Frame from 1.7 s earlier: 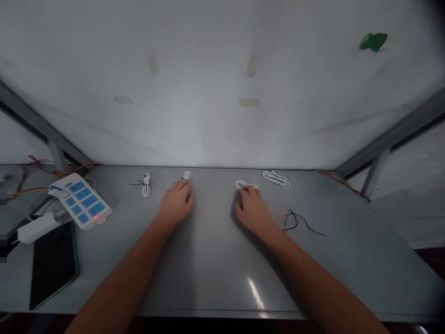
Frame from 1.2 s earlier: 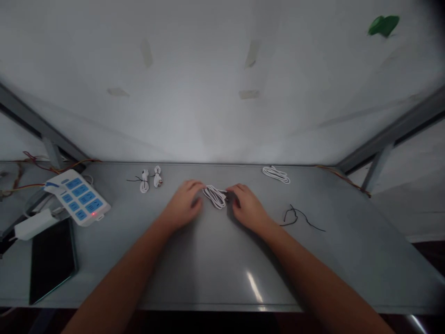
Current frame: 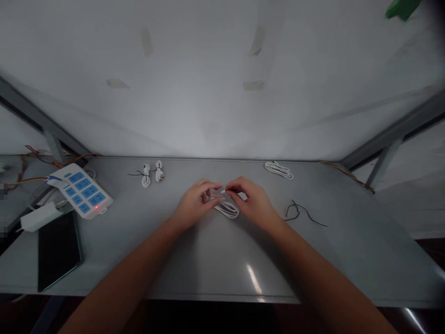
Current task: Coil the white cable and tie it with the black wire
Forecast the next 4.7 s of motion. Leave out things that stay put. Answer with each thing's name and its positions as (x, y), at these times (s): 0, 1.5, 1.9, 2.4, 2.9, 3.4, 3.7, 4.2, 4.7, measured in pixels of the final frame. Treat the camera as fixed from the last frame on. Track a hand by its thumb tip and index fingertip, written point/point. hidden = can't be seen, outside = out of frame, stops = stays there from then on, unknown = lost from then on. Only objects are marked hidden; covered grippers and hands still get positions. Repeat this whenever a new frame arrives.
white cable: (225, 206) (212, 203) (211, 207) (219, 196) (222, 199) (220, 197) (221, 195) (221, 194) (224, 195)
left hand: (223, 198)/(221, 189) (206, 189)/(209, 187) (208, 198)/(217, 196) (213, 189)/(220, 191) (221, 195)/(222, 195) (221, 196)/(220, 194) (220, 194)/(217, 194) (220, 194)/(218, 194) (221, 196)/(222, 193)
right hand: (229, 192)/(226, 191) (245, 177)/(247, 174) (220, 221)/(218, 220) (227, 191)/(228, 194) (225, 190)/(223, 191) (217, 211)/(223, 187) (215, 216)/(222, 184) (215, 206)/(221, 188) (223, 192)/(227, 186)

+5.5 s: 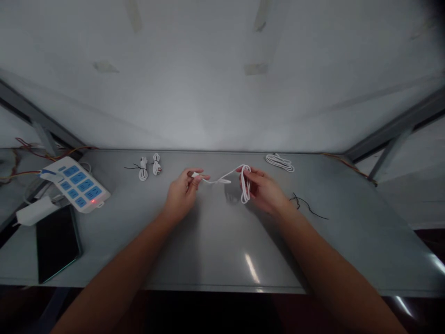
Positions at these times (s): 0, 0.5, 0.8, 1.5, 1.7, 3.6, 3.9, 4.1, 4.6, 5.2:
white cable: (241, 182) (235, 195) (239, 196) (233, 197) (230, 195) (236, 178) (238, 181) (237, 179) (232, 181) (222, 193)
left hand: (202, 176)/(203, 172) (204, 174)/(201, 179) (201, 172)/(203, 181) (205, 173)/(206, 189) (217, 179)/(215, 193) (169, 171)/(164, 179) (175, 166)/(172, 172) (160, 161)/(160, 165) (119, 151)/(122, 153) (218, 192)/(218, 189)
right hand: (242, 169)/(238, 173) (230, 184)/(227, 187) (232, 188)/(228, 185) (228, 188)/(224, 189) (228, 185)/(221, 184) (331, 153)/(334, 156) (329, 151)/(336, 159) (344, 153)/(355, 162) (358, 149)/(371, 161) (229, 189)/(220, 186)

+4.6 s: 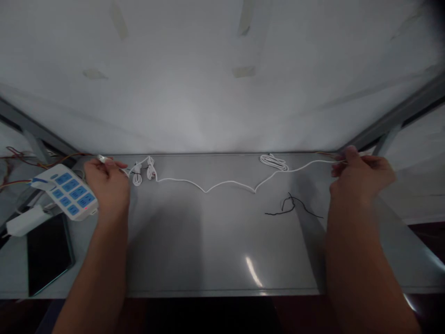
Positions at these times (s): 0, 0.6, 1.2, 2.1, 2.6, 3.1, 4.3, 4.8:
white cable: (226, 183) (216, 195) (214, 186) (215, 186) (213, 189) (212, 195) (212, 203) (204, 197)
left hand: (111, 157)/(114, 159) (213, 195)/(213, 192) (208, 193)/(213, 190) (209, 193)/(213, 190) (204, 189)/(206, 186) (175, 168)/(175, 174) (188, 173)/(189, 179) unknown
right hand: (350, 147)/(362, 158) (223, 191)/(215, 188) (223, 192)/(215, 189) (222, 191)/(217, 189) (227, 186)/(224, 185) (250, 171)/(244, 165) (227, 185)/(224, 187) (224, 199)/(216, 193)

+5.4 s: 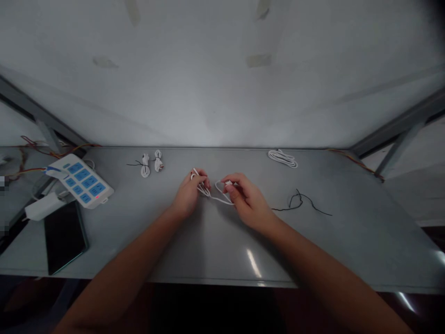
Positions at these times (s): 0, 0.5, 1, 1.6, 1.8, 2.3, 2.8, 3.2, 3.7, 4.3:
white cable: (211, 193) (224, 193) (229, 197) (238, 198) (238, 197) (214, 179) (210, 182) (204, 186) (214, 194) (222, 187)
left hand: (207, 177)/(205, 178) (220, 176)/(212, 183) (233, 204)/(225, 189) (218, 207)/(234, 203) (214, 208)/(225, 208) (203, 167)/(203, 166) (211, 171)/(200, 172) (208, 182)/(206, 175) (214, 183)/(214, 186) (223, 185)/(224, 187)
right hand: (227, 186)/(220, 184) (248, 166)/(245, 165) (244, 168)/(243, 169) (272, 153)/(271, 160) (265, 155)/(263, 162) (258, 157)/(261, 158) (227, 187)/(231, 183) (224, 189)/(229, 187) (229, 195)/(222, 192) (220, 192)/(221, 182)

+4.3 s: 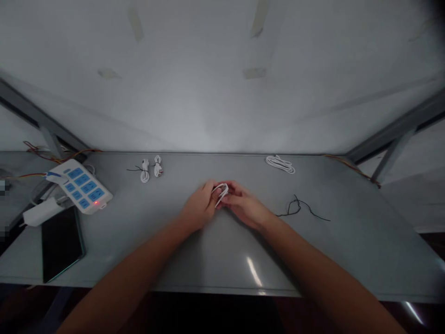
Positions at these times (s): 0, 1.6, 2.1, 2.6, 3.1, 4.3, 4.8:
white cable: (220, 193) (222, 187) (220, 184) (229, 187) (224, 186) (215, 188) (212, 189)
black wire tie: (309, 207) hidden (324, 180) (227, 179) (208, 184) (218, 189) (217, 190)
black wire tie: (298, 210) hidden (288, 212) stops
left hand: (221, 190)/(222, 192) (214, 186)/(222, 185) (213, 182)/(215, 193) (218, 188)/(222, 181) (214, 183)/(219, 186) (215, 191)/(223, 186) (215, 190)/(219, 189)

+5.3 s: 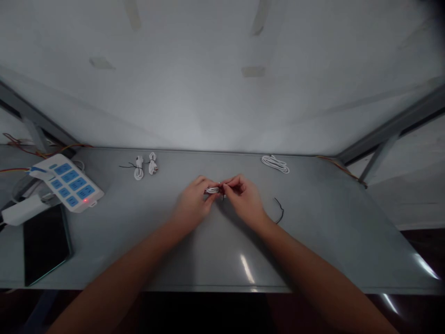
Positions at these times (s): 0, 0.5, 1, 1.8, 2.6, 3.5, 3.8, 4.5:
left hand: (217, 193)/(220, 189) (217, 193)/(215, 184) (216, 192)/(217, 187) (218, 194)/(214, 165) (202, 173)/(208, 178) (216, 196)/(226, 198) (215, 184)/(220, 194) (218, 186)/(214, 179)
right hand: (223, 185)/(227, 189) (224, 192)/(216, 189) (227, 191)/(221, 194) (223, 196)/(223, 198) (227, 190)/(226, 193) (223, 190)/(226, 195) (225, 189)/(227, 193) (227, 181)/(224, 181)

